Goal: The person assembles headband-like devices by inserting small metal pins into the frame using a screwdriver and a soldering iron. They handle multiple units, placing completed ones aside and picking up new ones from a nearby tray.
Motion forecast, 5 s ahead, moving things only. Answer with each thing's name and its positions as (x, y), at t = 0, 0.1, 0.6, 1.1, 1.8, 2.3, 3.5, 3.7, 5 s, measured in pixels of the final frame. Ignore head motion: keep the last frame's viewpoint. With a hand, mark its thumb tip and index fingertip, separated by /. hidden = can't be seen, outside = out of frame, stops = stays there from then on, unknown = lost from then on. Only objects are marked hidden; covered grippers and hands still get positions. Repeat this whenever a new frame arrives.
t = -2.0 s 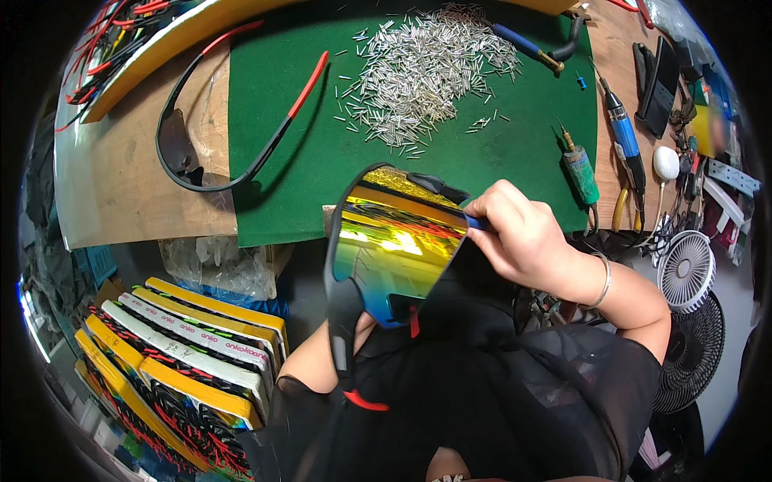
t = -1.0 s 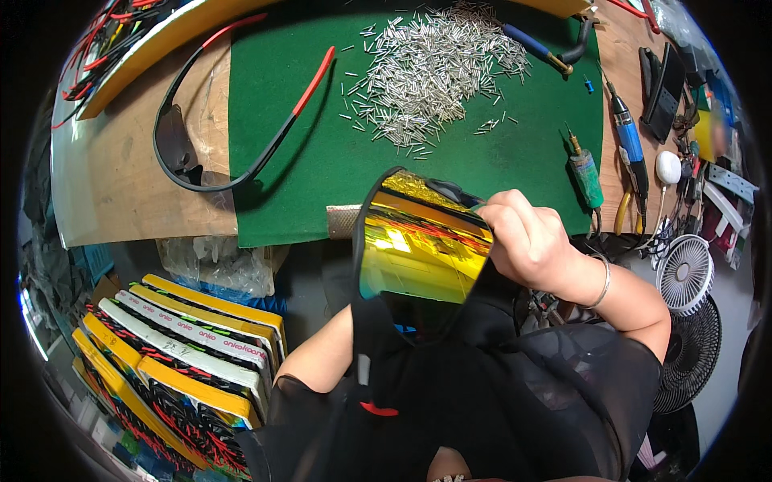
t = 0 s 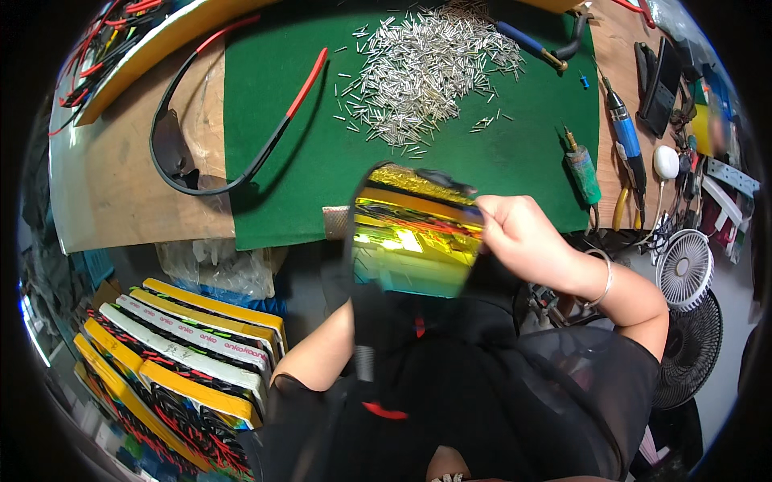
black sunglasses with red tips: (410, 241) (404, 233) (406, 236) (362, 184) (351, 228) (165, 231) outside outside outside
black sunglasses with red tips: (187, 151) (187, 151) (187, 151) (187, 151) (187, 151) (187, 151) outside outside hidden
small blue-handled screwdriver: (480, 214) (483, 211) (483, 215) (533, 193) (493, 200) (516, 167) (497, 116) (509, 113) (506, 132)
left hand: (411, 220)/(433, 223) (404, 214)/(425, 213) (409, 214)/(430, 208) (440, 224)/(453, 218) (333, 205)/(328, 185) (158, 220)/(151, 203) outside outside outside
right hand: (460, 221)/(476, 235) (465, 218)/(480, 217) (463, 215)/(481, 238) (514, 218)/(520, 190) (478, 219)/(478, 221) (497, 177)/(497, 177) (511, 135)/(508, 101) (512, 141)/(517, 106) (510, 164)/(518, 133)

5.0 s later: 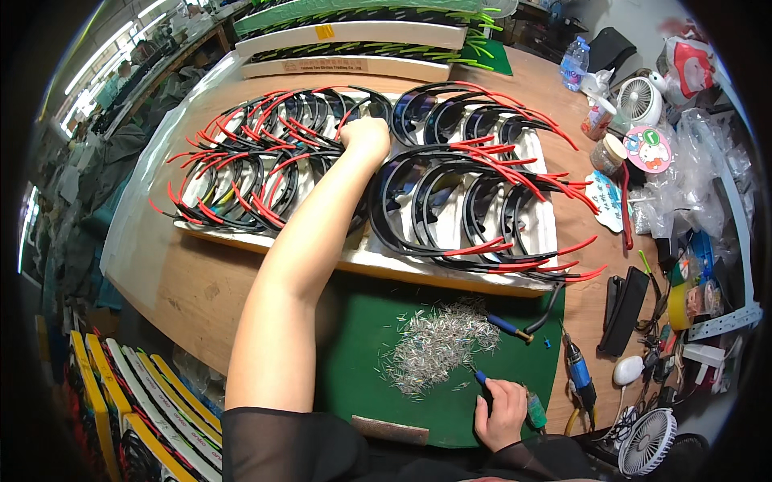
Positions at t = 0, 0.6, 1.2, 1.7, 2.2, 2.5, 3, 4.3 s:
black sunglasses with red tips: hidden (308, 132) (279, 339) (276, 344) (262, 336) (265, 338) (231, 384) (381, 424)
black sunglasses with red tips: hidden (327, 104) (285, 335) (281, 341) (274, 339) (277, 328) stops
left hand: (373, 141)/(369, 137) (274, 187)/(272, 156) (267, 375)/(265, 359) (268, 379)/(262, 360) (231, 353)/(239, 336) (282, 362)/(267, 346) (255, 412)/(244, 408) (428, 442)/(442, 451)
right hand: (481, 400)/(489, 382) (491, 392)/(501, 374) (390, 173)/(401, 175) (392, 178)/(400, 181) (397, 388)/(394, 336) (454, 422)/(455, 401) (473, 422)/(470, 408) (447, 472)/(443, 465)

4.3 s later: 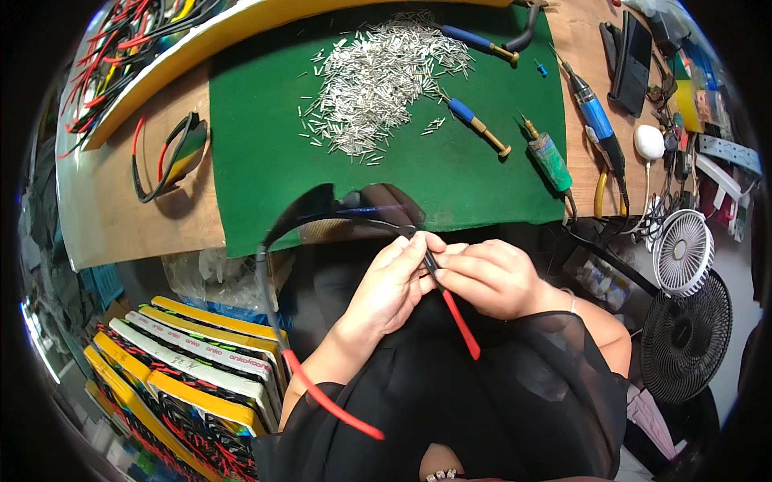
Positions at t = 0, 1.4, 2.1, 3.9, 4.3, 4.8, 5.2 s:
small blue-handled screwdriver: (473, 122) (467, 229) (464, 227) (473, 163) (428, 239) (469, 187) (475, 189)
black sunglasses with red tips: (344, 223) (353, 218) (356, 226) (400, 138) (381, 243) (237, 177) (212, 161)
left hand: (418, 235)/(442, 245) (422, 232)/(442, 246) (420, 230)/(434, 253) (431, 259)/(449, 274) (363, 194)/(345, 150) (232, 146)/(234, 134) (194, 132)/(198, 137)
right hand: (457, 278)/(450, 268) (471, 237)/(467, 225) (461, 237)/(466, 222) (432, 177)/(428, 172) (402, 261)/(394, 255) (449, 192)/(446, 185) (453, 196)/(450, 187)

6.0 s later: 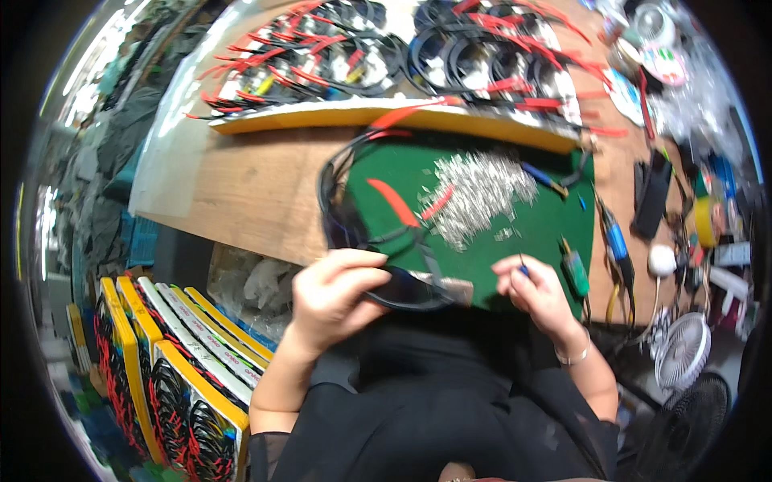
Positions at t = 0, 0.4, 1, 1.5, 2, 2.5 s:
small blue-handled screwdriver: (526, 272) (565, 333) (510, 357) (501, 330) (501, 326) (502, 321)
black sunglasses with red tips: (380, 265) (479, 277) (413, 260) (425, 274) (424, 293) (428, 292)
left hand: (382, 288)/(377, 268) (454, 294)/(463, 269) (457, 291)/(472, 307) (469, 305)/(479, 320) (471, 307)/(481, 330) (472, 302)/(481, 324)
right hand: (507, 278)/(496, 277) (525, 340)/(525, 324) (504, 345)/(499, 330) (507, 340)/(501, 319) (508, 335)/(502, 315) (500, 326)/(510, 327)

